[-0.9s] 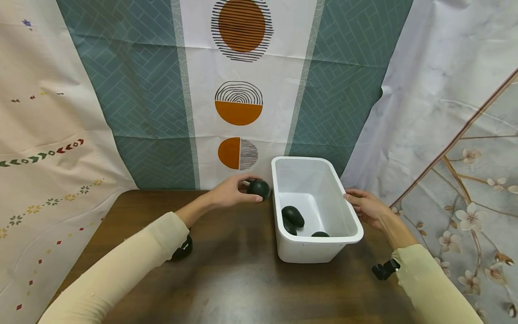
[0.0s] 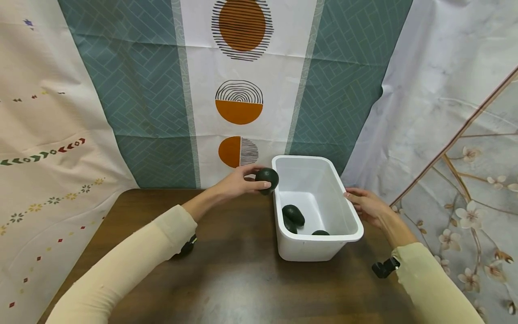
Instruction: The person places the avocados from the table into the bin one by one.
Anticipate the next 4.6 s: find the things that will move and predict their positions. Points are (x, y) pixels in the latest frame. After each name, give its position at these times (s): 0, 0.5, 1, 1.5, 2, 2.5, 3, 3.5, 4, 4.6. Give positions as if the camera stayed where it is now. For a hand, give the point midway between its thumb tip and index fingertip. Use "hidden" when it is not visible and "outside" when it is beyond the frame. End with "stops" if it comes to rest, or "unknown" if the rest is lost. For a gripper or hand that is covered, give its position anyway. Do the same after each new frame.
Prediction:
dark green avocado: (266, 180) (276, 180) (283, 181) (288, 180) (296, 185) (297, 188) (305, 230) stops
left hand: (267, 178) (276, 178) (284, 179) (287, 178) (294, 181) (296, 185) (293, 179) (287, 171) (275, 167) (257, 170)

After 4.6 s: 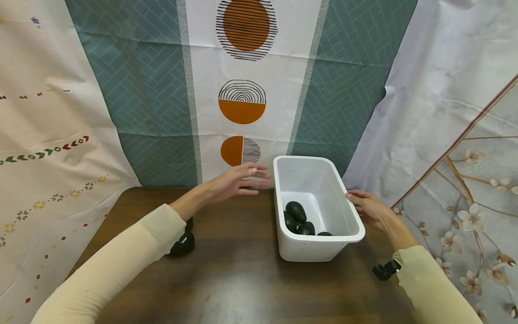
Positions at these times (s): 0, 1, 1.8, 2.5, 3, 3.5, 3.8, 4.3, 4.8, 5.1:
dark green avocado: (187, 224) (187, 224) (187, 224) (187, 224) (187, 224) (187, 224) (187, 224) (188, 219) (200, 211) (213, 209)
left hand: (259, 170) (236, 180) (222, 192) (209, 205) (196, 214) (184, 217) (184, 218) (187, 221) (199, 215) (213, 213)

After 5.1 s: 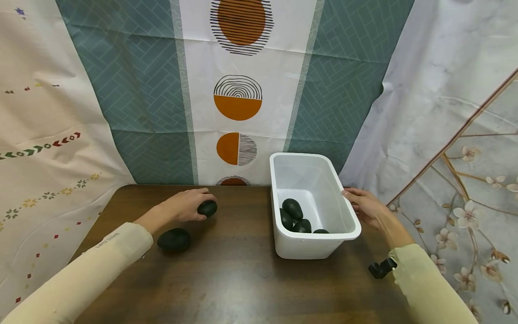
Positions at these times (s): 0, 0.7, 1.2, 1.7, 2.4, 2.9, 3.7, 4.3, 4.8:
dark green avocado: (206, 209) (227, 207) (237, 204) (251, 196) (270, 193) (282, 196) (289, 195) (291, 193) (293, 189)
left hand: (209, 211) (230, 210) (239, 208) (253, 202) (272, 198) (285, 203) (293, 199) (296, 196) (296, 189)

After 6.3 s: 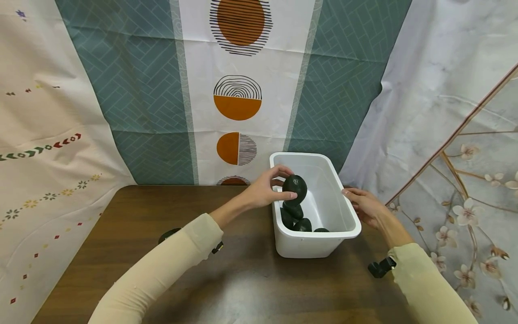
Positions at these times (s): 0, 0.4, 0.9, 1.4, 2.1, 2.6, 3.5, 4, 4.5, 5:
dark green avocado: (295, 189) (295, 192) (296, 195) (306, 222) stops
left hand: (292, 186) (294, 188) (296, 193) (296, 190) (275, 191) (259, 193) (229, 201) (209, 211) (194, 222) (186, 231)

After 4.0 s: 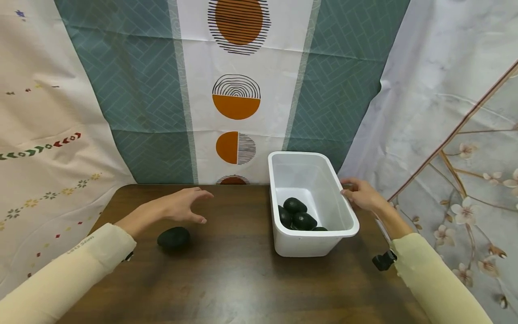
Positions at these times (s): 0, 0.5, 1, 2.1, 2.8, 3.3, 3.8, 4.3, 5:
dark green avocado: (174, 238) (174, 238) (174, 238) (179, 238) (200, 232) (205, 230) (216, 227) (220, 226) (236, 213)
left hand: (207, 210) (193, 221) (185, 230) (180, 241) (200, 233) (206, 231) (218, 228) (221, 227) (236, 216)

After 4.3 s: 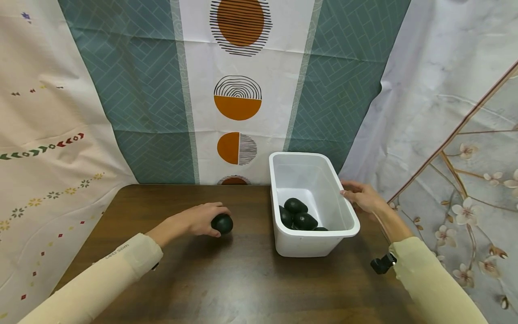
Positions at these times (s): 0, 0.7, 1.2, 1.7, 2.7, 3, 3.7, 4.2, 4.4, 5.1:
dark green avocado: (222, 224) (236, 212) (244, 210) (249, 210) (256, 198) (261, 195) (272, 194) (288, 196) (294, 195) (303, 185)
left hand: (223, 227) (237, 216) (247, 213) (251, 212) (259, 199) (263, 197) (276, 195) (291, 198) (298, 197) (303, 184)

